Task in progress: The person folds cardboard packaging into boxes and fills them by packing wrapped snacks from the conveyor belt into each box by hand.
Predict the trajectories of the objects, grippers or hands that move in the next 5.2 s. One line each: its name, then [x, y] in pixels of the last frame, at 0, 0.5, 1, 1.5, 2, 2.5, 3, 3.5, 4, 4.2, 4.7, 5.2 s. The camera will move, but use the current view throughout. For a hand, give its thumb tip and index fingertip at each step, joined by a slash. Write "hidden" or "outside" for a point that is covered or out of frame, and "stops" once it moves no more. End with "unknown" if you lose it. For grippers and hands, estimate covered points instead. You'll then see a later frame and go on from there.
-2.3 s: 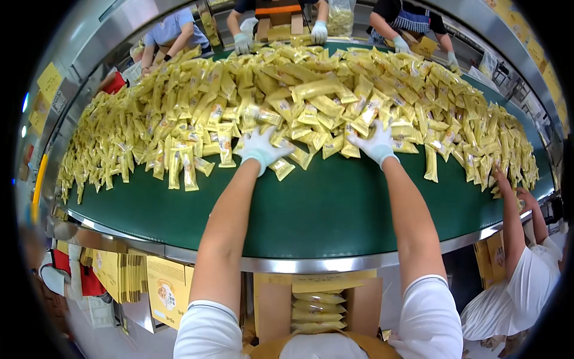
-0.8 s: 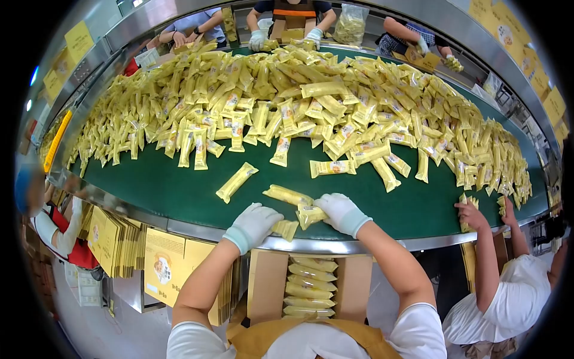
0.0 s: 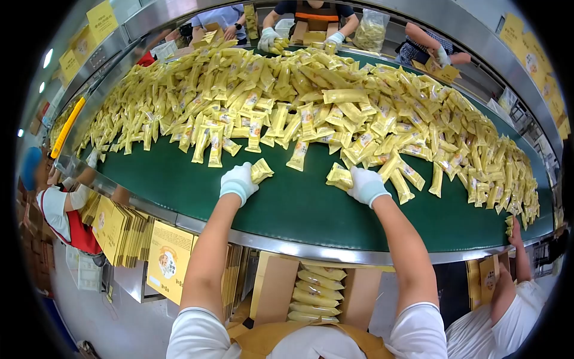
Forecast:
yellow cardboard box of snacks: [317, 294] [317, 294] [317, 294] [317, 294] [317, 294] [317, 294] [317, 300] [341, 270] [347, 179] hidden hidden hidden
bunch of yellow wrapped snacks: [257, 172] [262, 192] [270, 200] [261, 226] [331, 299] [323, 294] [323, 300] hidden hidden hidden hidden hidden
bunch of yellow wrapped snacks: [343, 178] [346, 210] [364, 205] [331, 299] [303, 325] [316, 335] [314, 338] hidden hidden hidden hidden hidden
heap of yellow wrapped snacks: [334, 127] [334, 127] [334, 127] [334, 127] [334, 127] [334, 127] [334, 127] [334, 127] [334, 127] [334, 127] [334, 127] [359, 131]
left hand: [254, 185]/[247, 174] [279, 204]/[260, 178] [273, 217]/[258, 183] [263, 242]/[267, 215] [321, 321]/[332, 273] [327, 326]/[335, 291] [332, 336]/[339, 295] [276, 288]/[266, 263] [294, 229]/[274, 181] outside outside [318, 111]/[311, 104]
right hand: [352, 190]/[354, 179] [344, 228]/[357, 193] [358, 227]/[377, 192] [337, 328]/[342, 278] [311, 325]/[300, 307] [339, 333]/[344, 326] [338, 276]/[347, 270] [391, 262]/[397, 262] [458, 224]/[447, 211] unknown

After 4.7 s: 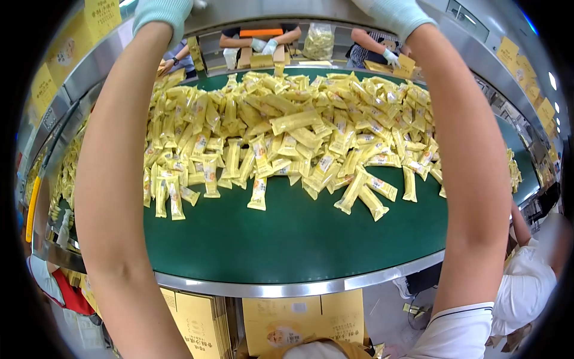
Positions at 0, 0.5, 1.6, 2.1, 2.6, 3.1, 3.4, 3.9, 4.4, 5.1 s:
yellow folding carton: [303, 321] [303, 321] [303, 321] [303, 321] [304, 320] [344, 348] [358, 341] [327, 357] [313, 348] [325, 349]
heap of yellow wrapped snacks: [300, 154] [317, 155] [291, 207] [283, 233] stops
left hand: outside [269, 144]/[262, 136] [280, 197]/[275, 184] [249, 279]/[246, 269] [263, 310]/[238, 298] outside outside outside outside/[325, 348] outside/[337, 339]
right hand: outside [370, 146]/[372, 141] [297, 200]/[305, 190] [347, 276]/[349, 268] [349, 304]/[365, 292] [422, 309]/[417, 288] [419, 325]/[411, 309] outside/[378, 350] outside/[336, 353] [333, 358]/[344, 345]

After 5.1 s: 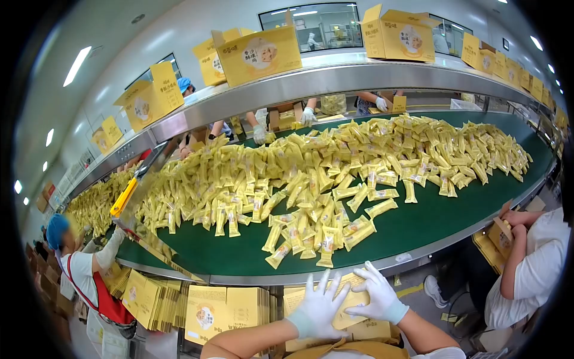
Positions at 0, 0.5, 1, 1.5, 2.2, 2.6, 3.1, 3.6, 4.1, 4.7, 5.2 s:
heap of yellow wrapped snacks: [312, 233] [312, 233] [312, 233] [312, 233] [312, 233] [308, 224] [306, 218] [296, 198] stops
bunch of yellow wrapped snacks: hidden hidden hidden hidden hidden hidden hidden [273, 234] [282, 231] [300, 238] [288, 246]
bunch of yellow wrapped snacks: hidden hidden hidden hidden hidden hidden [358, 243] [360, 230] [362, 227] [352, 240] [366, 248]
left hand: [346, 327]/[350, 284] [325, 304]/[312, 260] [316, 314]/[313, 307] [313, 301]/[307, 303] [302, 270]/[293, 254] [327, 251]/[319, 225] [310, 269]/[312, 249] [277, 247]/[266, 236] [293, 236]/[279, 233] [303, 246]/[297, 235] [285, 257]/[282, 244]
right hand: [350, 306]/[357, 291] [390, 286]/[387, 279] [361, 294]/[374, 268] [357, 302]/[370, 277] [362, 258]/[364, 243] [339, 233]/[341, 217] [355, 254]/[355, 230] [365, 238]/[363, 225] [367, 235]/[365, 222] [360, 244]/[359, 234] [373, 246]/[369, 242]

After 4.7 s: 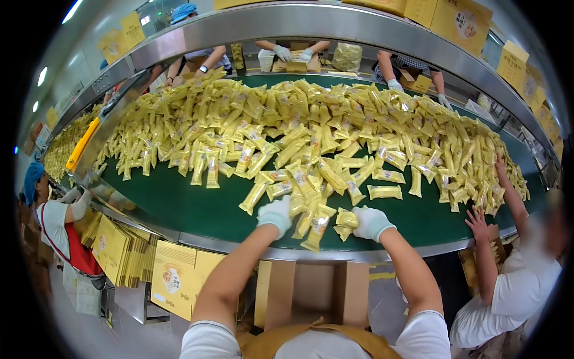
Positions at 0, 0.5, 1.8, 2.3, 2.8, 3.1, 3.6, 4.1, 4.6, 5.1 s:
heap of yellow wrapped snacks: [309, 187] [309, 187] [309, 187] [309, 187] [309, 187] [309, 187] [309, 187] [309, 187] [309, 187] [299, 180]
bunch of yellow wrapped snacks: [289, 206] [273, 214] [257, 191] [268, 214] [244, 224] [254, 238] [337, 299] [317, 283] [316, 280] [314, 275]
bunch of yellow wrapped snacks: [347, 223] [360, 236] [382, 203] [375, 220] [388, 234] [323, 296] [317, 307] [311, 316] [307, 323] [309, 307]
left hand: [291, 218]/[286, 202] [267, 226]/[266, 210] [270, 194]/[257, 183] [278, 235]/[260, 196] [231, 208]/[245, 204] [218, 220]/[256, 212] [340, 313]/[344, 279] [326, 284]/[337, 266] [320, 293]/[330, 270] [324, 234]/[316, 197]
right hand: [356, 230]/[357, 218] [368, 236]/[366, 230] [379, 220]/[386, 198] [372, 235]/[381, 203] [400, 222]/[381, 218] [333, 308]/[323, 269] [311, 324]/[303, 303] [315, 338]/[306, 318] [315, 331]/[308, 307] [319, 194]/[323, 166]

